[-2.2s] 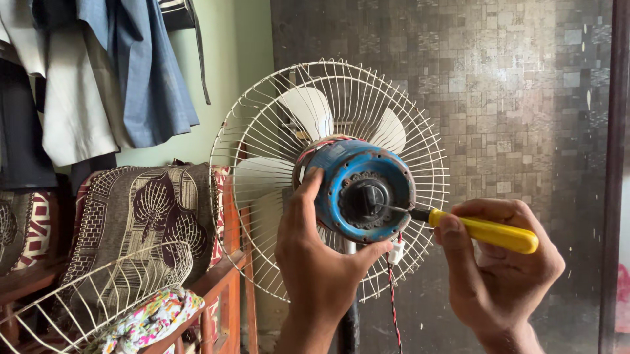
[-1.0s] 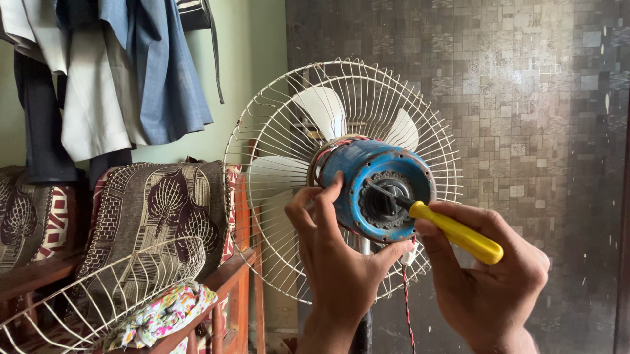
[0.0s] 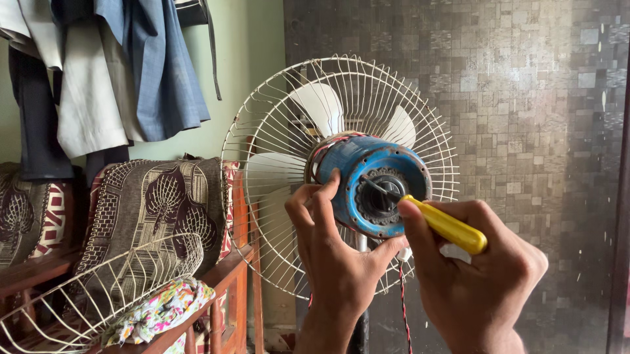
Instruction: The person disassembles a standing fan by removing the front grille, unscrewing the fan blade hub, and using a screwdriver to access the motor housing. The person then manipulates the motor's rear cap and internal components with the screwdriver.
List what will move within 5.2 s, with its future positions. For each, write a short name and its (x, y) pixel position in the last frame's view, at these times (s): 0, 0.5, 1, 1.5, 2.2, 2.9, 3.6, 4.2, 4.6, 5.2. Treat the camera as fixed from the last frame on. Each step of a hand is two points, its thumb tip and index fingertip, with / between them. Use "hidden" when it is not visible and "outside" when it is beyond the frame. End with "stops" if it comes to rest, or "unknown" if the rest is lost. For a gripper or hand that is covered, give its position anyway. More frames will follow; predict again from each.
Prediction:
yellow-handled screwdriver: (429, 215) (422, 210) (433, 206) (416, 219) (429, 207) (401, 222) (420, 205) (419, 213) (414, 212) (403, 207)
left hand: (407, 239)/(330, 173) (406, 241)/(330, 176) (408, 240)/(330, 176) (398, 238)/(331, 173) (401, 235)/(331, 174) (398, 232)/(333, 153) (397, 234)/(332, 154) (395, 227)/(330, 155) (387, 229)/(332, 159) (387, 227)/(330, 157)
right hand: (406, 205)/(429, 206) (403, 206)/(415, 192) (414, 196)/(436, 198) (394, 206)/(416, 208) (409, 196)/(430, 197) (384, 210)/(394, 204) (401, 208)/(404, 192) (401, 213)/(407, 190) (403, 216)/(404, 190) (403, 216)/(396, 192)

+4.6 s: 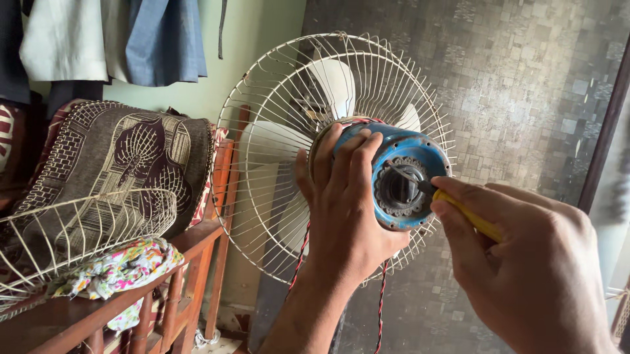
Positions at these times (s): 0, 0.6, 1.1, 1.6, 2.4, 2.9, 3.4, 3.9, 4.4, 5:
yellow-handled screwdriver: (453, 204) (440, 197) (441, 202) (446, 205) (445, 207) (423, 187) (521, 199) (521, 236) (521, 237) (495, 178)
left hand: (405, 220)/(376, 136) (406, 218)/(374, 133) (408, 218)/(372, 136) (408, 213)/(371, 136) (403, 216)/(372, 135) (404, 215)/(375, 135) (409, 221)/(371, 135) (406, 226)/(373, 135) (411, 232)/(378, 135) (413, 238)/(379, 136)
right hand: (441, 206)/(444, 180) (439, 206)/(435, 181) (444, 210)/(448, 194) (437, 207)/(441, 186) (435, 207)/(432, 185) (435, 211)/(433, 187) (514, 203)/(511, 184) (512, 237)/(510, 235) (501, 231)/(507, 227) (482, 199)/(483, 212)

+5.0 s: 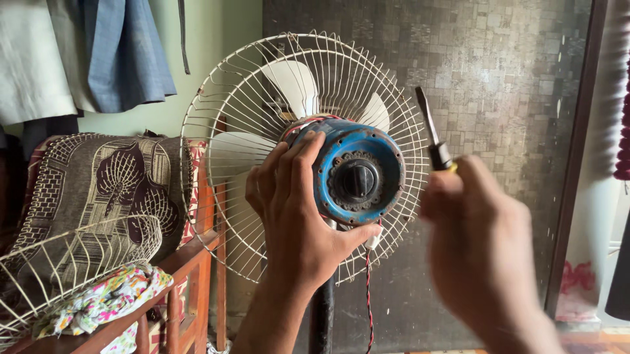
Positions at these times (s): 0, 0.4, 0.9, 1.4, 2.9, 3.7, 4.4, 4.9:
yellow-handled screwdriver: (440, 157) (405, 175) (397, 194) (402, 171) (327, 188) (338, 206) (350, 212) (355, 197)
standing fan with blue motor: (340, 169) (333, 171) (332, 170) (332, 169) (361, 170) (359, 171) (360, 172) (348, 175)
left hand: (377, 229)/(316, 134) (357, 208)/(313, 135) (364, 213)/(313, 134) (362, 214)/(312, 136) (310, 198)/(294, 171) (333, 232)/(323, 199) (355, 237)/(351, 212) (373, 205)/(357, 174)
right hand: (430, 180)/(435, 194) (356, 193)/(383, 176) (361, 189)/(382, 185) (355, 200)/(393, 174) (333, 243)/(408, 130) (333, 238)/(401, 131) (334, 238)/(397, 133) (327, 226)/(390, 132)

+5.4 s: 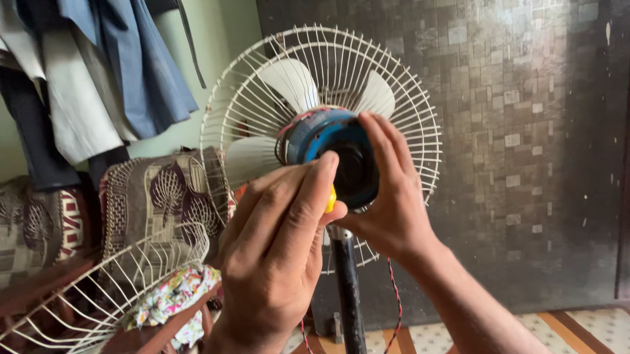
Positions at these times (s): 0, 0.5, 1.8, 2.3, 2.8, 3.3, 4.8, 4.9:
yellow-handled screwdriver: (331, 200) (266, 167) (220, 187) (341, 249) (464, 193) (476, 182) (477, 189) (463, 198)
standing fan with blue motor: (330, 152) (315, 152) (298, 161) (297, 159) (297, 159) (309, 160) (328, 152) (334, 152)
left hand: (338, 195)/(327, 153) (269, 174)/(256, 148) (246, 186)/(202, 183) (368, 250)/(327, 223) (319, 222)/(236, 172) (342, 264)/(307, 230) (356, 279)/(339, 271) (357, 277)/(336, 269)
right hand: (325, 205)/(365, 112) (288, 198)/(319, 112) (287, 228)/(338, 150) (311, 229)/(325, 195) (437, 179)/(468, 171) (435, 177)/(474, 173) (437, 181)/(474, 183) (431, 194)/(463, 190)

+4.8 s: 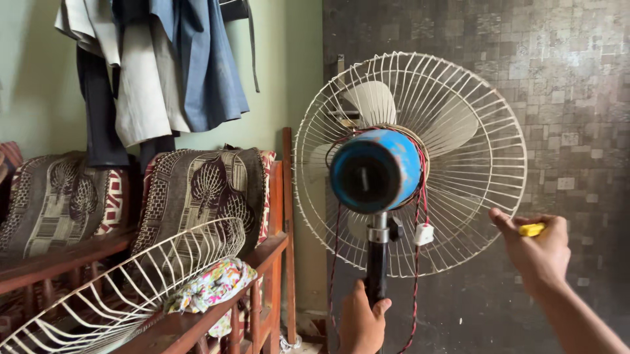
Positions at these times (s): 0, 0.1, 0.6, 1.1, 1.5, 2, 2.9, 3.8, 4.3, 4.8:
yellow-handled screwdriver: (530, 229) (510, 236) (515, 237) (537, 218) (526, 218) (502, 245) (453, 268) (426, 230) (426, 220) (429, 221)
standing fan with blue motor: (379, 170) (384, 171) (395, 170) (399, 170) (399, 170) (401, 169) (400, 166) stops
left hand: (388, 301)/(370, 290) (391, 299)/(369, 288) (402, 305)/(374, 291) (388, 269)/(359, 254) (405, 261)/(379, 223) (401, 260)/(383, 227) (399, 262)/(382, 225) (396, 261)/(368, 228) (397, 261)/(376, 242) (397, 261)/(372, 238)
right hand: (487, 215)/(525, 223) (477, 227)/(510, 229) (489, 226)/(490, 225) (503, 205)/(497, 198) (492, 196)/(498, 201) (470, 229)/(471, 231) (430, 246)/(428, 255) (412, 223)/(411, 242) (405, 211)/(404, 235) (405, 210)/(407, 228)

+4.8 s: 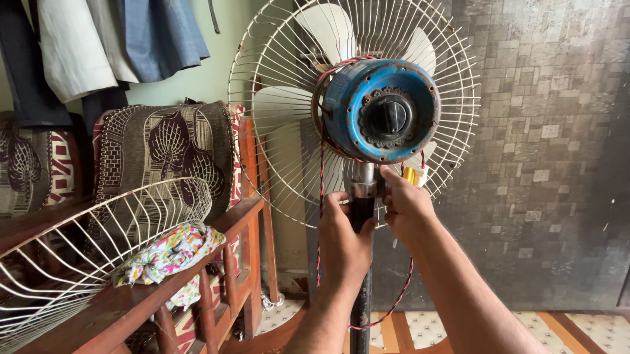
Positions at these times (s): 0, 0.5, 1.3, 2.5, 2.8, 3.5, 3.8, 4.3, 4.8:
yellow-handled screwdriver: (409, 177) (411, 180) (432, 196) (528, 157) (527, 145) (501, 160) (502, 170) (496, 157) (550, 157)
standing fan with blue motor: (377, 111) (373, 111) (368, 120) (371, 120) (371, 121) (367, 118) (366, 119) (364, 116) (386, 113)
left hand: (374, 220)/(348, 197) (373, 217)/(344, 199) (348, 198)/(325, 177) (384, 170)/(354, 93) (382, 171)/(352, 93) (393, 170)/(352, 101) (391, 169)/(351, 101) (385, 167)/(355, 110) (418, 181)/(390, 118)
right hand: (384, 165)/(386, 185) (385, 167)/(381, 191) (425, 174)/(413, 212) (512, 124)/(508, 150) (505, 112)/(503, 150) (475, 126)/(486, 148) (462, 137)/(479, 157) (460, 151)/(471, 147) (522, 118)/(515, 151)

